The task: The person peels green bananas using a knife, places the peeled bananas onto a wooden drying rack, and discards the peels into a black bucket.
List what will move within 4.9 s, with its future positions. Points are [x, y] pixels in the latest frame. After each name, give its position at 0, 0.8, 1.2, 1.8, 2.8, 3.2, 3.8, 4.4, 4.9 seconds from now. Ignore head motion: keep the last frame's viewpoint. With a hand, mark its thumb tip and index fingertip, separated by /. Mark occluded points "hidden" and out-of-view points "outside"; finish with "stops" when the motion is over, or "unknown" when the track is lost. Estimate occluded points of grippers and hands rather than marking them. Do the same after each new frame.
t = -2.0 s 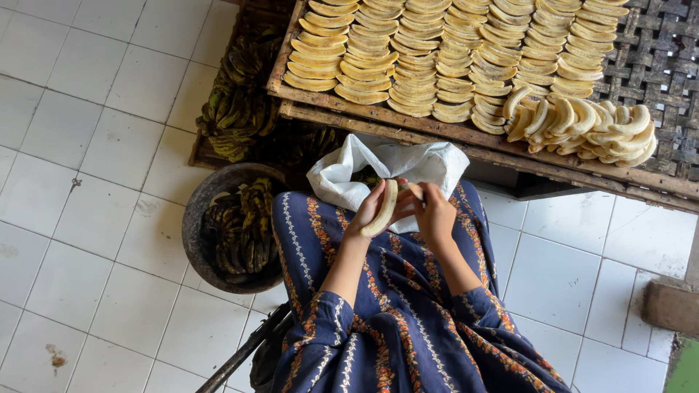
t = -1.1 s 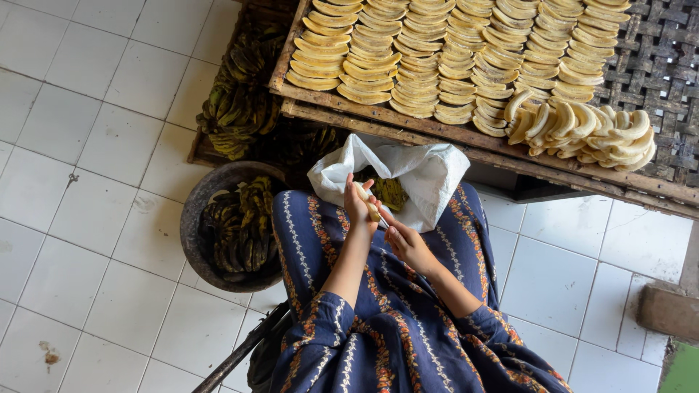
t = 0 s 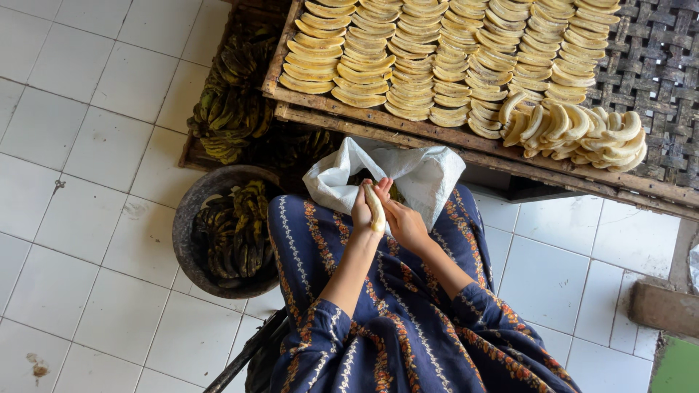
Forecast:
small knife with teal handle: hidden hidden hidden hidden [407, 190] [411, 192] [408, 195] [412, 222] [410, 228]
peeled banana: [375, 207] [367, 205] [414, 194] [619, 115] hidden hidden hidden hidden hidden
bunch of green bananas: [222, 116] [222, 116] [222, 116] [222, 116] [222, 116] [222, 116] [222, 116] [217, 132] [208, 130]
left hand: [362, 183]/[370, 182] [353, 185]/[358, 182] [398, 191]/[405, 205] [408, 196]/[409, 177] [254, 255]/[250, 265] [244, 256]/[240, 269] [237, 285]/[241, 293] [212, 147]/[222, 155] [220, 149]/[229, 151]
right hand: [386, 210]/[376, 188] [392, 217]/[389, 187] [407, 200]/[409, 191] [597, 141]/[604, 127] [402, 197]/[406, 185] [403, 194]/[406, 187] [399, 196]/[410, 193] [401, 224]/[413, 223] [401, 229]/[413, 229]

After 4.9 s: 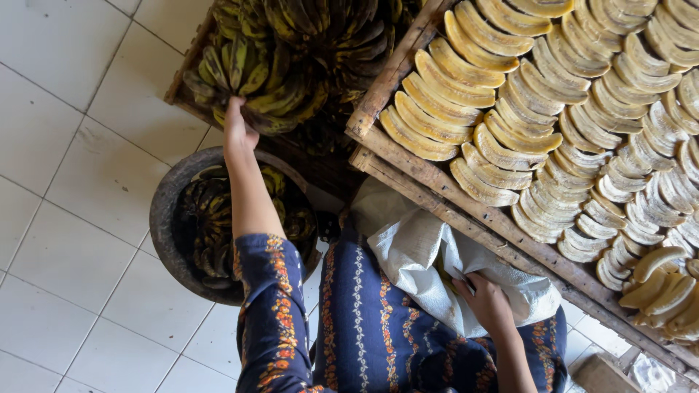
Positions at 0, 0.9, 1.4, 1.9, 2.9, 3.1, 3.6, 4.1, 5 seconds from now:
small knife with teal handle: [464, 281] [454, 287] [455, 308] [459, 311] [491, 277] [487, 266] [479, 242] [472, 223] [469, 267]
bunch of green bananas: [235, 76] [331, 157] [543, 218] [518, 234] [608, 199] stops
single banana: hidden hidden hidden hidden [430, 153] [455, 215] [456, 251] [414, 227] [447, 245]
left hand: [239, 90]/[248, 90] [317, 151]/[302, 145] [489, 190]/[504, 193] [457, 195]/[471, 195] [411, 133]/[435, 136] [458, 237]/[453, 224] [465, 268]/[466, 256] [405, 232]/[401, 196] [451, 256]/[447, 207]
right hand: [455, 280]/[465, 279] [453, 294]/[454, 282] [455, 314]/[453, 300] [462, 315]/[460, 302] [488, 293]/[492, 264] [494, 289]/[499, 256] [475, 271]/[488, 252] [488, 220]/[477, 215] [479, 244]/[463, 244]

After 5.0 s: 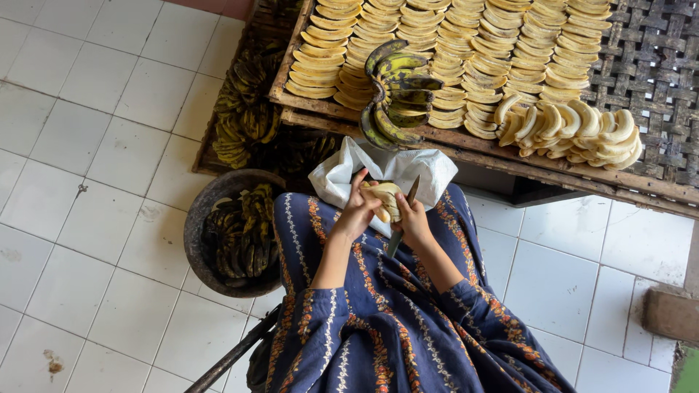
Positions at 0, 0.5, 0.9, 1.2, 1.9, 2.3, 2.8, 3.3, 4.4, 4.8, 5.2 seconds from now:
small knife with teal handle: [403, 216] [426, 220] [365, 217] [365, 219] [398, 207] [418, 199] hidden hidden hidden [401, 189] [398, 205]
single banana: [376, 202] [357, 206] [352, 203] [348, 203] [370, 213] [392, 213] [437, 195] [620, 130] [637, 138] stops
single banana: hidden hidden hidden hidden hidden hidden hidden hidden [361, 122] [386, 197] [389, 202]
left hand: [376, 204]/[365, 174] [359, 185]/[365, 171] [340, 180]/[347, 170] [335, 183]/[341, 176] [351, 188]/[362, 186] [376, 189]/[392, 178] [412, 193]/[405, 180] [409, 145]/[409, 130] [336, 110]/[349, 111] [399, 205]/[390, 185] [400, 216]/[390, 195]
right hand: [399, 193]/[390, 200] [419, 185]/[413, 185] [375, 231]/[364, 213] [375, 230]/[365, 212] [382, 224]/[375, 195] [403, 193]/[402, 168] [446, 203]/[442, 191] [581, 156]/[598, 146] [440, 183]/[436, 169] [409, 207]/[405, 185] [402, 216]/[403, 193]

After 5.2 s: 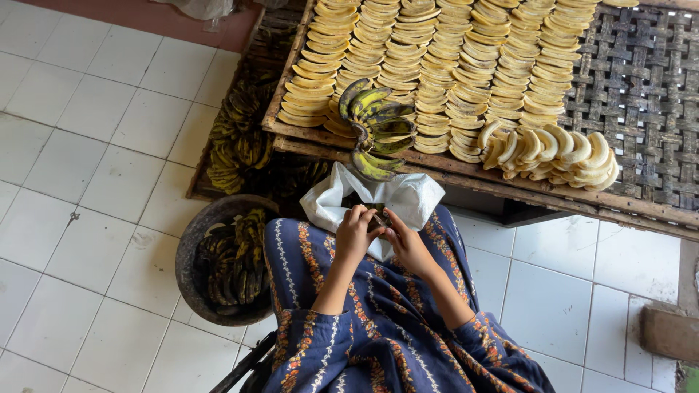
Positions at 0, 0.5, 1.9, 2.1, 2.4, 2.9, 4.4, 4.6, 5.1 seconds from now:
small knife with teal handle: [382, 219] [388, 213] [403, 234] [389, 235] [361, 237] [361, 238] [390, 241] [390, 241] [392, 234]
single banana: [374, 216] [377, 221] [369, 221] [349, 224] [348, 221] [350, 225] [372, 236] [372, 238] [374, 242]
left hand: [385, 230]/[374, 210] [384, 227]/[377, 213] [365, 225]/[367, 193] [349, 205]/[353, 191] [333, 204]/[343, 199] [332, 208]/[343, 201] [370, 212]/[385, 213] [370, 214]/[384, 216] [373, 216]/[383, 219]
right hand: [386, 230]/[387, 207] [394, 210]/[390, 220] [403, 215]/[397, 226] [403, 213]/[400, 215] [369, 251]/[359, 232] [365, 252]/[359, 227] [388, 249]/[390, 255] [391, 249]/[393, 254] [385, 270]/[386, 270]

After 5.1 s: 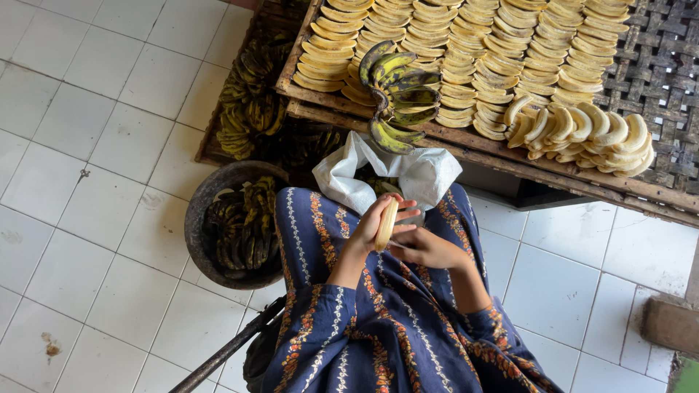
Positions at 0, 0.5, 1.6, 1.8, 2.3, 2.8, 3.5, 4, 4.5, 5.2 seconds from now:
small knife with teal handle: [408, 217] [409, 211] [522, 200] [543, 199] [481, 190] [389, 139] [412, 145] [380, 177] [388, 188] [379, 194]
bunch of green bananas: [399, 95] [399, 95] [391, 94] [395, 93] [386, 103] [379, 107] [384, 84] [398, 84] stops
single banana: [386, 224] [369, 212] [636, 129] stops
single banana: hidden hidden hidden hidden [353, 133] [355, 144] [388, 135] [372, 184] [377, 189] [337, 181]
left hand: [388, 197]/[399, 201] [358, 197]/[365, 195] [391, 159]/[403, 132] [397, 158]/[394, 139] [327, 114]/[348, 116] [330, 125]/[350, 133] [399, 139]/[395, 125] [379, 199]/[369, 173] [380, 196]/[378, 178] [332, 183]/[320, 168]
right hand: [398, 254]/[398, 253] [404, 220]/[406, 204] [576, 168]/[595, 155] [536, 195]/[549, 181] [470, 194]/[476, 179] [382, 149]/[404, 116] [391, 131]/[399, 109] [386, 184]/[383, 169] [390, 191]/[396, 181] [403, 193]/[405, 196]

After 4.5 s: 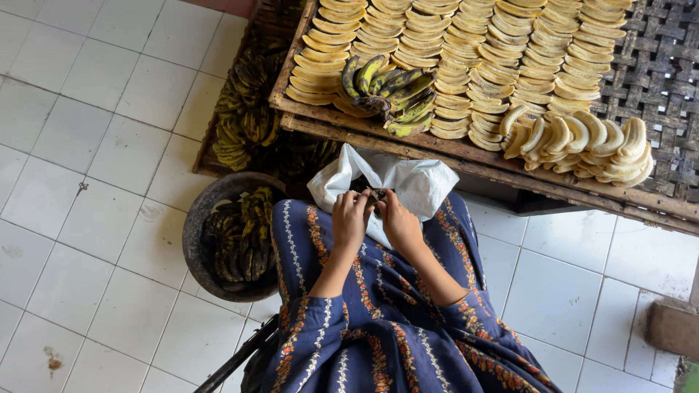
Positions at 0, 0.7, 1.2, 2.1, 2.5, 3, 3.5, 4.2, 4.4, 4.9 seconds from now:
small knife with teal handle: [379, 199] [370, 205] [364, 209] [388, 235] [368, 207] [427, 185] [377, 212] [410, 224] [388, 209] [359, 229]
single banana: [368, 200] [327, 193] [354, 210] [365, 215] [356, 204] [346, 208] [360, 208] [340, 203] [345, 207] [344, 211]
left hand: [371, 207]/[368, 189] [322, 196]/[310, 180] [349, 196]/[360, 196] [377, 208]/[376, 197] [358, 190]/[364, 194] [345, 201]/[340, 181] [365, 199]/[359, 181] [330, 184]/[339, 172] [337, 187]/[344, 175] [327, 190]/[332, 180]
right hand: [380, 202]/[387, 191] [396, 201]/[399, 204] [366, 209]/[374, 213] [385, 199]/[380, 204] [367, 211]/[375, 210] [415, 185]/[406, 186] [372, 212]/[370, 219] [380, 217]/[396, 206] [382, 218]/[386, 207] [364, 239]/[353, 220]

